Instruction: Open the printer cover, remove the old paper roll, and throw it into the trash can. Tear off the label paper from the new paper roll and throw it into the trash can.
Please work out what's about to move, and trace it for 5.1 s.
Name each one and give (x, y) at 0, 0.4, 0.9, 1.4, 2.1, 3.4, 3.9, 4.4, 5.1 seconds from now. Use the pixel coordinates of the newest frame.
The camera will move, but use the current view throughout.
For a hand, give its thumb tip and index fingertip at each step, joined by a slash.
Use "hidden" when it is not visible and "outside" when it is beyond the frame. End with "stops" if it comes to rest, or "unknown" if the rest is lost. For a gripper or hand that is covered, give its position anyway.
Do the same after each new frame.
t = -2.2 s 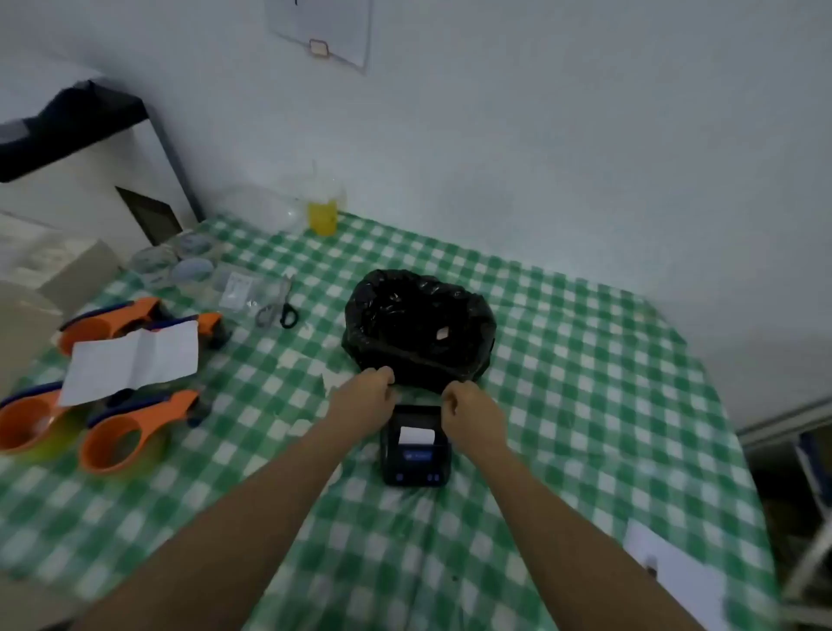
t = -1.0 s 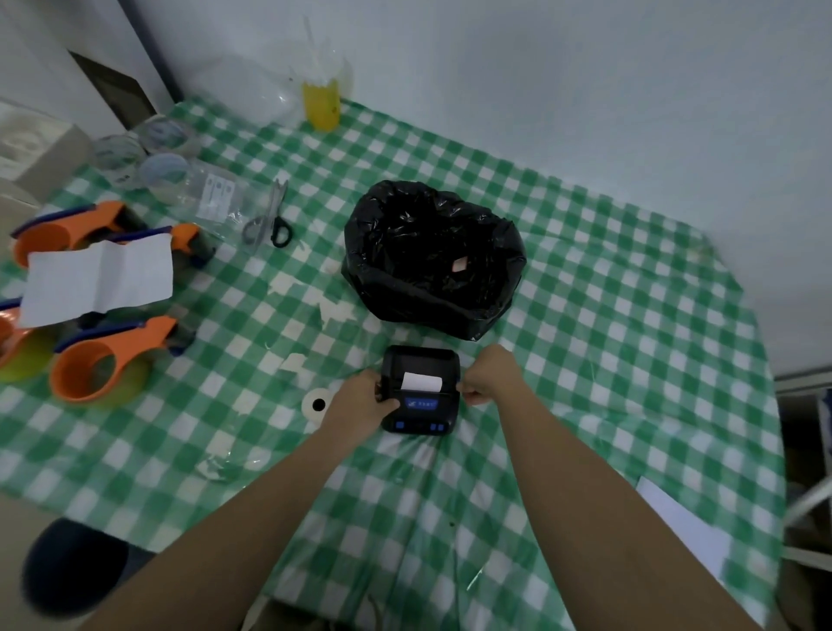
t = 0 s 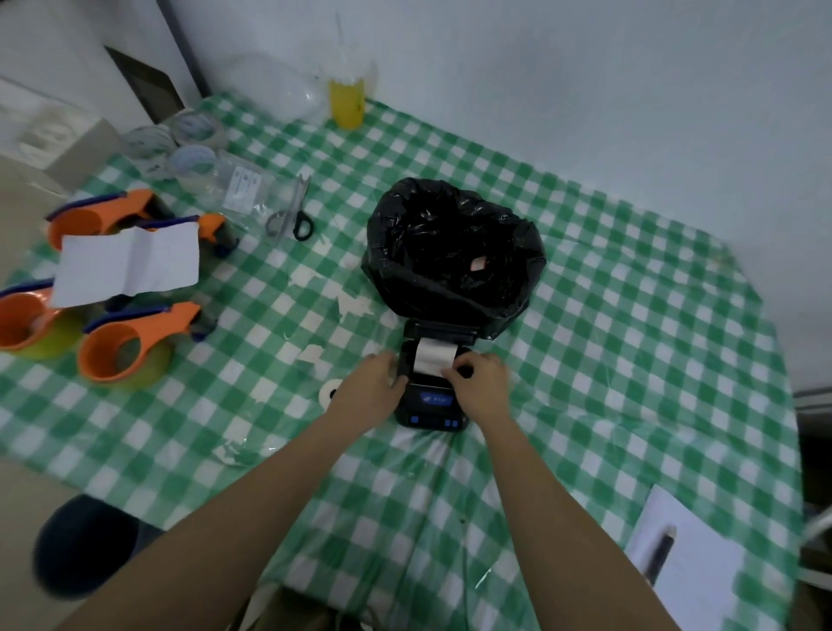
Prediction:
small used-up white paper roll: (434, 356) (488, 235) (429, 276) (429, 276) (429, 276) (429, 276) (429, 276) (429, 276) hidden
full white paper roll: (330, 394) (334, 393) (339, 391) (380, 385) (417, 373) (401, 385) (409, 377) (414, 367) (431, 365)
red-bordered label sticker: hidden hidden hidden (388, 377) (418, 366) (404, 402) (412, 388) hidden hidden
left hand: (402, 372)/(393, 358) (383, 328)/(386, 323) (355, 405)/(343, 362) (369, 403)/(376, 365) (398, 336)/(414, 363) (407, 365)/(408, 349) (414, 362)/(414, 342) (425, 371)/(426, 328) (449, 371)/(439, 305)
right hand: (442, 370)/(450, 373) (495, 248)/(498, 256) (425, 336)/(413, 324) (416, 371)/(416, 349) (430, 369)/(428, 354) (404, 390)/(413, 384) (423, 368)/(422, 364) (440, 359)/(432, 361) (470, 373)/(464, 378)

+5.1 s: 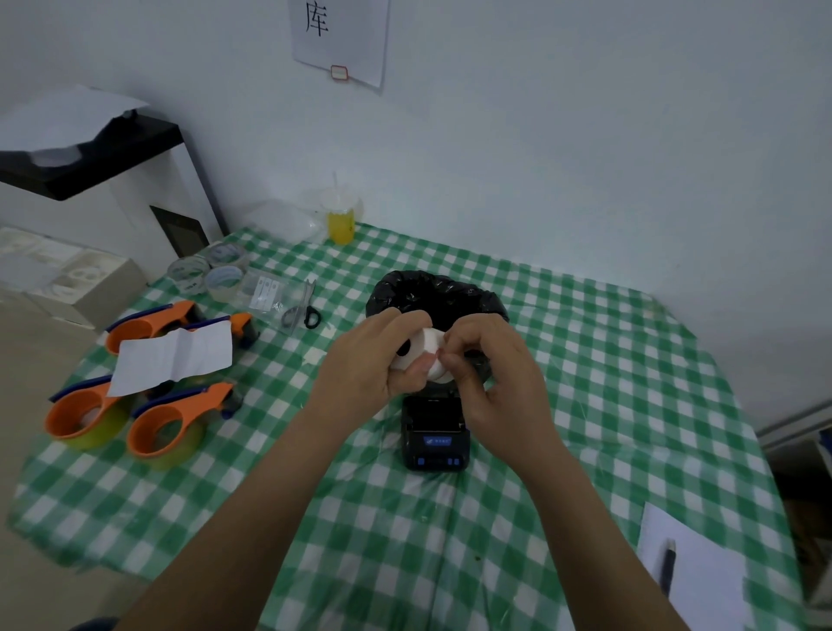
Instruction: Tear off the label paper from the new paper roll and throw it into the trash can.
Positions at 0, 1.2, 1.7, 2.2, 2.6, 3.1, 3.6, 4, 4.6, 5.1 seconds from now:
full white paper roll: (425, 354) (432, 345) (438, 346) (437, 343) (433, 342) (442, 343) (443, 339) (452, 332) stops
red-bordered label sticker: hidden hidden hidden (451, 354) (447, 356) (451, 351) (449, 345) (453, 333) stops
left hand: (435, 343)/(426, 320) (452, 335)/(443, 311) (462, 337)/(448, 312) (448, 324)/(443, 297) (448, 321)/(447, 302) (448, 315)/(451, 300) (445, 313)/(450, 300) (450, 296)/(451, 307) (449, 293)/(452, 315) (441, 288)/(450, 318)
right hand: (448, 352)/(445, 354) (453, 344)/(464, 342) (464, 338)/(474, 343) (461, 332)/(455, 324) (459, 332)/(455, 332) (466, 329)/(454, 323) (468, 326)/(458, 324) (478, 312)/(468, 297) (486, 311)/(477, 314) (487, 315)/(476, 319)

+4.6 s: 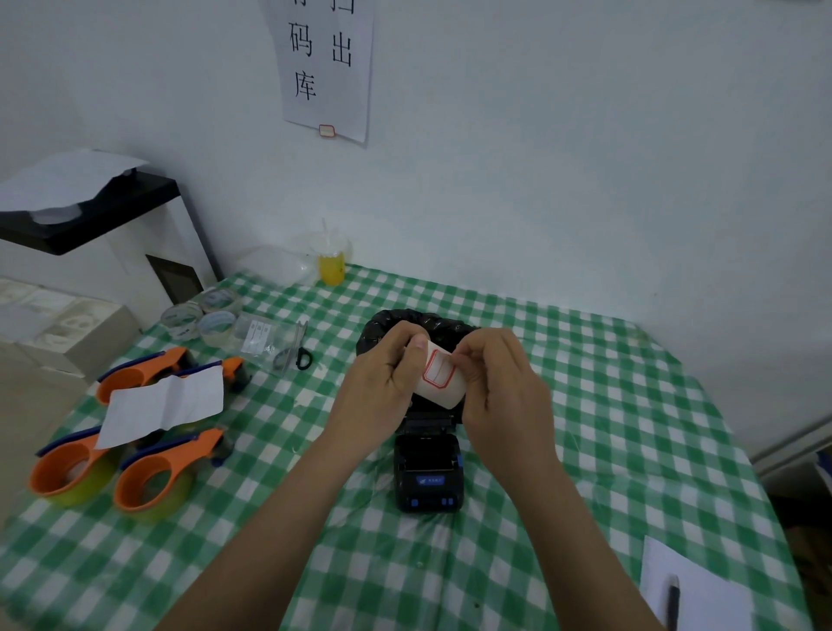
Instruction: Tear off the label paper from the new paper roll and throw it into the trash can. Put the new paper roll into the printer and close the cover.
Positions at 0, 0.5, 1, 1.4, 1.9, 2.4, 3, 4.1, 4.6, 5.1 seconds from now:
full white paper roll: (439, 375) (438, 375) (435, 375) (434, 376) (435, 374) (415, 372) (390, 370) (381, 374) (424, 390) (428, 438)
red-bordered label sticker: (439, 368) (436, 370) (434, 371) (434, 372) (440, 373) (453, 329) (424, 350) stops
left hand: (426, 337)/(432, 357) (420, 333)/(431, 359) (417, 332)/(432, 361) (417, 330)/(429, 360) (416, 330)/(429, 357) (396, 338)/(410, 358) (378, 345)/(383, 360) (372, 351)/(375, 367) (412, 364)/(421, 379) (430, 436)/(427, 406)
right hand: (462, 352)/(455, 355) (463, 356)/(454, 360) (463, 363)/(452, 363) (465, 364)/(453, 363) (472, 361)/(458, 363) (477, 339)/(465, 331) (424, 342)/(425, 344) (431, 347)/(431, 346) (418, 399)/(421, 377) (432, 437)/(426, 424)

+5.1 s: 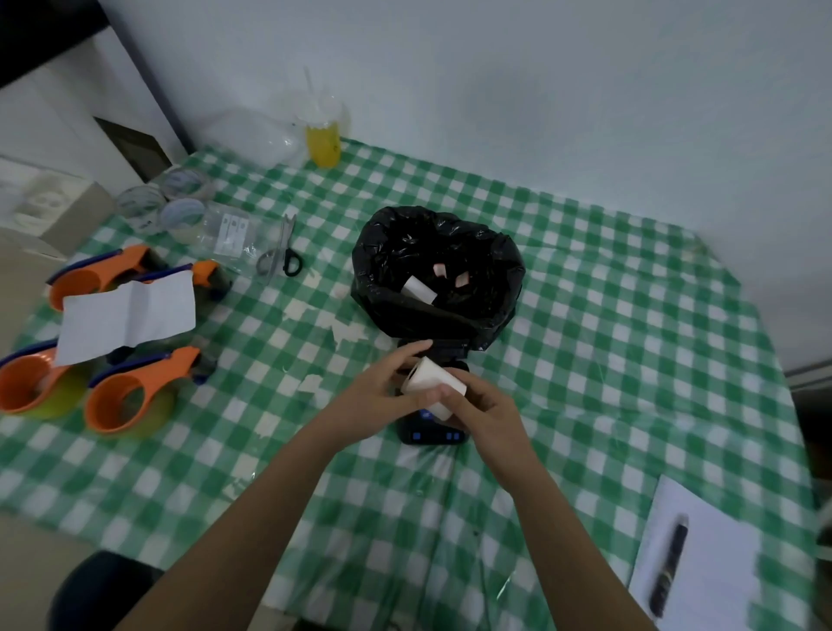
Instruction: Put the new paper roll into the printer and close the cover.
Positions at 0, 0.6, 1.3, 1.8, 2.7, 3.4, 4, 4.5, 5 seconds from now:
full white paper roll: (435, 386) (442, 368) (442, 381) (444, 371) (447, 378) (430, 380) (433, 378) (436, 396) (436, 396)
left hand: (439, 386)/(436, 344) (435, 384)/(423, 346) (439, 388)/(455, 351) (432, 356)/(452, 356) (408, 356)/(404, 364) (406, 346)/(408, 329) (412, 343)/(416, 334) (415, 386)/(419, 375) (412, 389)/(402, 370)
right hand: (441, 386)/(434, 369) (447, 380)/(454, 358) (458, 391)/(435, 343) (441, 393)/(445, 355) (448, 392)/(456, 366) (442, 387)/(437, 372) (444, 388)/(444, 394) (448, 393)/(447, 396) (454, 390)/(479, 382)

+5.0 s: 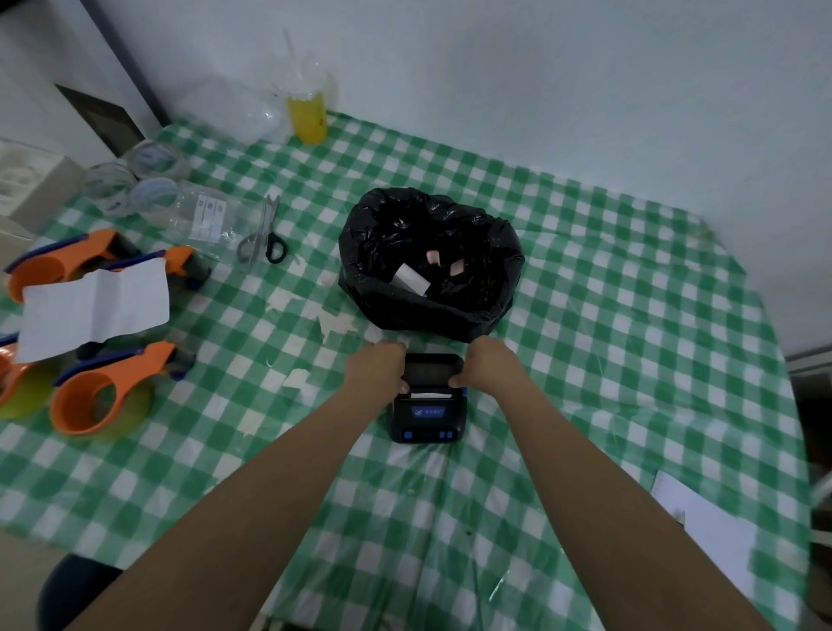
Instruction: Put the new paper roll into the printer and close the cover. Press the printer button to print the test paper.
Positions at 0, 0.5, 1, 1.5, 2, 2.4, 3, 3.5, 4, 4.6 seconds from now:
left hand: (404, 386)/(393, 366) (403, 387)/(386, 367) (401, 425)/(379, 385) (405, 433)/(396, 410) (405, 434)/(400, 414) (406, 434)/(402, 415) (406, 435)/(402, 418) (406, 436)/(400, 420) (406, 435)/(401, 421) (394, 442)/(386, 409)
right hand: (448, 386)/(474, 378) (452, 384)/(473, 363) (480, 413)/(472, 407) (473, 447)/(471, 423) (478, 450)/(474, 428) (476, 451)/(472, 431) (472, 445)/(468, 422) (476, 450)/(473, 428) (473, 440)/(472, 416) (457, 440)/(468, 415)

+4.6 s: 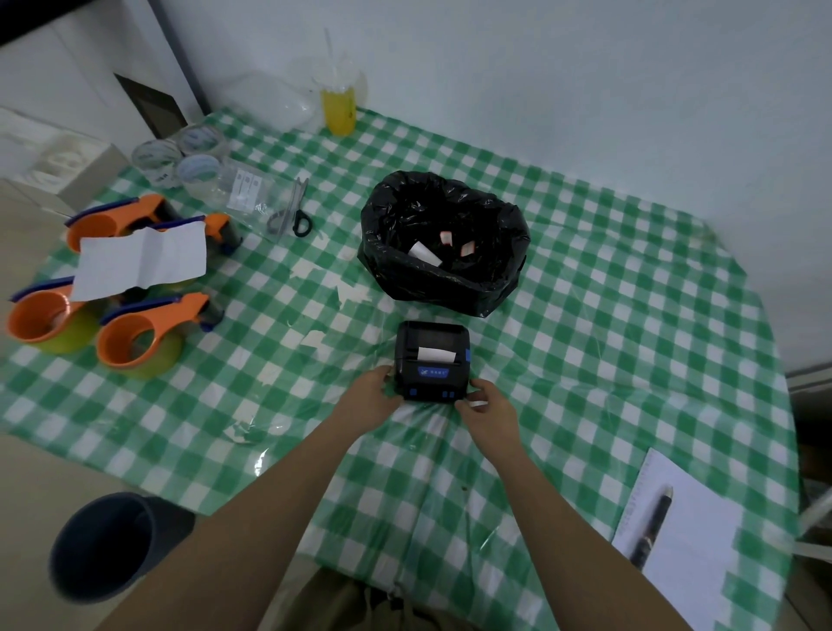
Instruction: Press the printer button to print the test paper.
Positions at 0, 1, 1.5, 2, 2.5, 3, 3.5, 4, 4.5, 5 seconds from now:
left hand: (400, 395)/(394, 367) (390, 391)/(395, 374) (390, 393)/(392, 376) (390, 391)/(391, 374) (392, 386)/(392, 370) (391, 385)/(391, 369) (392, 384)/(393, 369) (391, 382)/(392, 367) stops

